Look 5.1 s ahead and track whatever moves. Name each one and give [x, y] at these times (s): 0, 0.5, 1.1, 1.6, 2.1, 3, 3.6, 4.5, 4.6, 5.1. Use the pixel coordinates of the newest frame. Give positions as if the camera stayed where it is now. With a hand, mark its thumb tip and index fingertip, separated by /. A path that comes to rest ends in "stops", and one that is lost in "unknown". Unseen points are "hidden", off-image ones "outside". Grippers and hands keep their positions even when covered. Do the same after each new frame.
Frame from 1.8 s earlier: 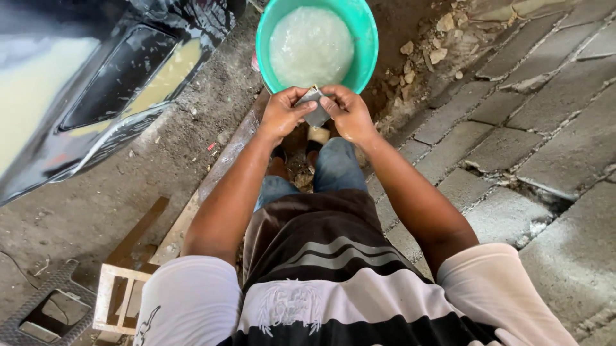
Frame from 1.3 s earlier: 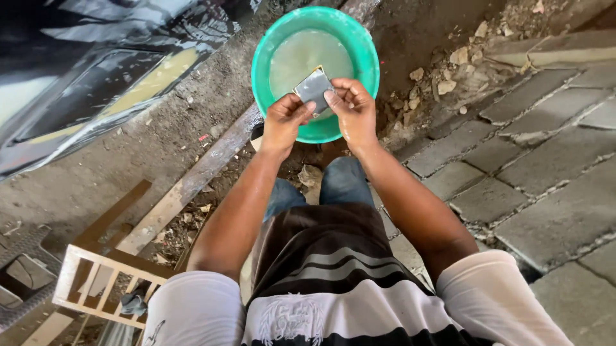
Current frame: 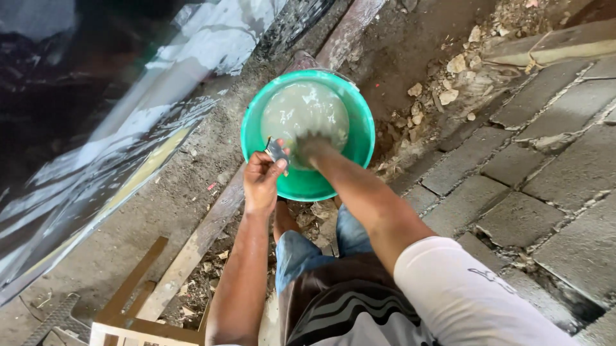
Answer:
dark gray sandpaper block: [277, 153] [271, 149] [275, 151] [253, 141] [246, 164] [230, 161] [218, 159] [86, 234] [75, 243] outside
yellow and gray cloth: hidden hidden hidden [295, 130] [297, 125] [300, 116] [273, 134] [17, 78] outside outside
left hand: [283, 162]/[276, 159] [278, 159]/[271, 156] [278, 159]/[271, 158] [258, 143]/[251, 147] [253, 165]/[248, 169] [265, 126]/[263, 135] [231, 160]/[229, 167] [100, 236]/[94, 237] [85, 241]/[82, 242] outside
right hand: [299, 140]/[297, 126] [302, 147]/[301, 140] [309, 151]/[305, 146] [294, 138]/[294, 124] [285, 128]/[280, 120] [291, 104]/[281, 109] [250, 124]/[241, 131] outside/[0, 88] outside outside

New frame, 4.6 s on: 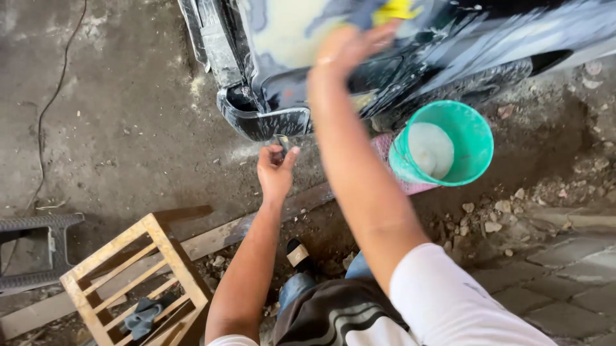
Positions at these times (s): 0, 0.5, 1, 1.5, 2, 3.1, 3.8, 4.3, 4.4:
dark gray sandpaper block: [282, 147] [368, 52] [408, 4] outside outside outside [365, 54] [414, 16] [426, 13]
yellow and gray cloth: [383, 12] [418, 20] [420, 26] [437, 7] [398, 53] [404, 37] [401, 35] outside outside
left hand: [298, 150]/[285, 150] [366, 72]/[354, 56] [400, 16]/[398, 12] [367, 29]/[378, 10] [384, 18]/outside [379, 15]/outside [360, 57]/[371, 44] [401, 38]/[401, 35] [403, 37]/[408, 32]
right hand: [372, 24]/[408, 12] [398, 40]/[413, 14] [422, 32]/[415, 30] [409, 27]/[431, 9] [399, 62]/[388, 52] [399, 48]/[392, 41] [400, 45]/[393, 45] [452, 7]/outside outside

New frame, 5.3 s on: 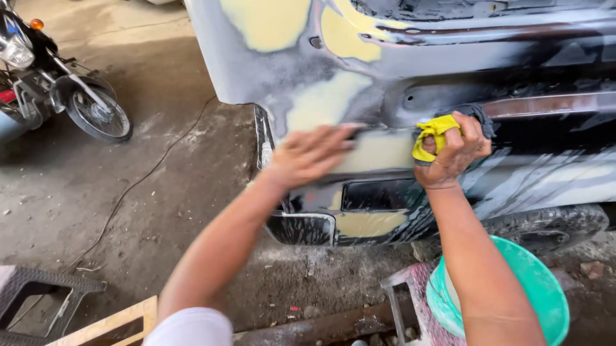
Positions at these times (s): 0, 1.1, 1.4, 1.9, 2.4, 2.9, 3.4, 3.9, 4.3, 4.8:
dark gray sandpaper block: [350, 135] [254, 12] outside outside outside outside outside outside outside [223, 1]
yellow and gray cloth: [448, 131] [309, 64] [283, 35] [277, 61] [290, 65] [295, 61] [299, 64] [294, 62] [294, 69] [292, 68]
left hand: [334, 147]/[357, 138] [270, 55]/[266, 32] [234, 24]/outside outside outside outside outside outside outside [229, 16]/outside
right hand: [426, 136]/[441, 124] [306, 85]/[302, 65] [276, 55]/[272, 23] [275, 65]/[274, 34] [293, 80]/[283, 43] [294, 77]/[287, 44] [294, 79]/[288, 48] [288, 74]/[289, 49] [288, 79]/[289, 54] [285, 79]/[285, 53]

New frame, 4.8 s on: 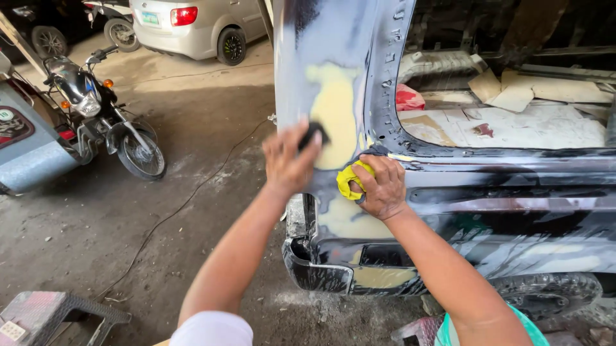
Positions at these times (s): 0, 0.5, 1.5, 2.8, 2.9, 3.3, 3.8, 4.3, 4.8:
dark gray sandpaper block: [313, 136] [309, 173] [293, 64] [298, 170] [304, 137] [351, 141] [375, 147] [393, 154] [427, 162]
yellow and gray cloth: [357, 175] [321, 25] [343, 173] [352, 173] [356, 175] [437, 170] [482, 170] stops
left hand: [314, 143]/[318, 130] [313, 183]/[314, 173] [307, 90]/[299, 70] [290, 176]/[298, 167] [292, 157]/[301, 144] [346, 165]/[353, 151] [387, 167]/[386, 151] [403, 166]/[394, 155] [432, 175]/[419, 162]
right hand: [350, 180]/[353, 166] [329, 45]/[328, 9] [342, 183]/[336, 163] [351, 182]/[354, 162] [353, 183]/[355, 162] [430, 181]/[431, 160] [472, 176]/[484, 158] stops

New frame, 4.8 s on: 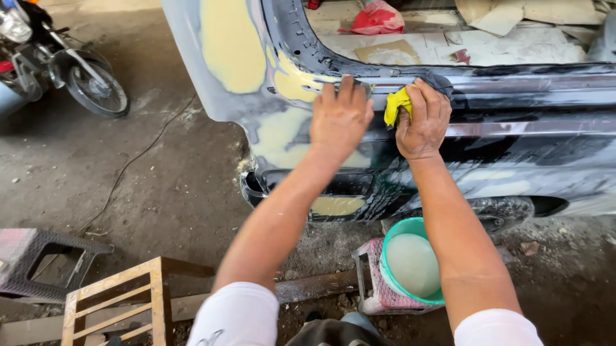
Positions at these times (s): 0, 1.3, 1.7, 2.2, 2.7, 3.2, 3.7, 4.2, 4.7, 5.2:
dark gray sandpaper block: [356, 90] [374, 101] [387, 106] [401, 226] [364, 249] [382, 253] [377, 244] [369, 247] [367, 249] [365, 251]
yellow and gray cloth: [409, 99] [421, 100] [435, 104] [413, 242] [376, 236] [369, 244] [361, 253] [353, 261] stops
left hand: [360, 104]/[348, 90] [371, 117]/[363, 94] [385, 125]/[378, 103] [408, 231]/[401, 220] [375, 248]/[366, 245] [383, 256]/[378, 247] [377, 248]/[376, 245] [352, 262]/[349, 241] [361, 281]/[361, 281] [355, 269]/[350, 258]
right hand: [402, 105]/[411, 85] [413, 104]/[424, 84] [431, 109]/[440, 89] [414, 234]/[413, 225] [389, 245]/[394, 238] [382, 255]/[379, 246] [376, 244]/[382, 247] [362, 252]/[374, 250] [364, 267]/[371, 258] [360, 256]/[358, 262]

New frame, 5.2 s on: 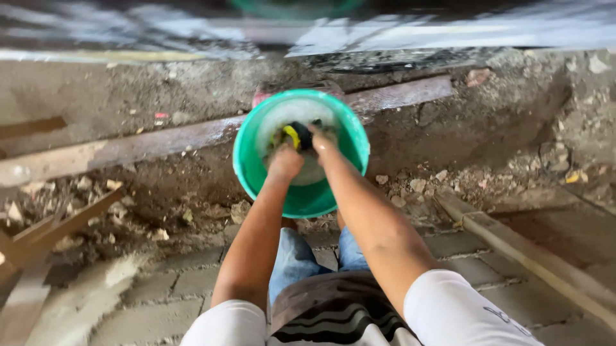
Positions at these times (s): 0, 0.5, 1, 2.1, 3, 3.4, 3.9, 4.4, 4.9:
dark gray sandpaper block: [307, 128] [306, 128] hidden hidden outside outside outside outside outside
yellow and gray cloth: [296, 136] [306, 151] [282, 153] outside outside outside outside hidden hidden
left hand: [295, 153]/[289, 139] [303, 166]/[301, 154] [265, 145]/[262, 131] outside outside outside outside outside unknown
right hand: [307, 125]/[306, 130] [300, 130]/[303, 128] [278, 150]/[284, 142] outside/[607, 2] outside outside outside outside outside

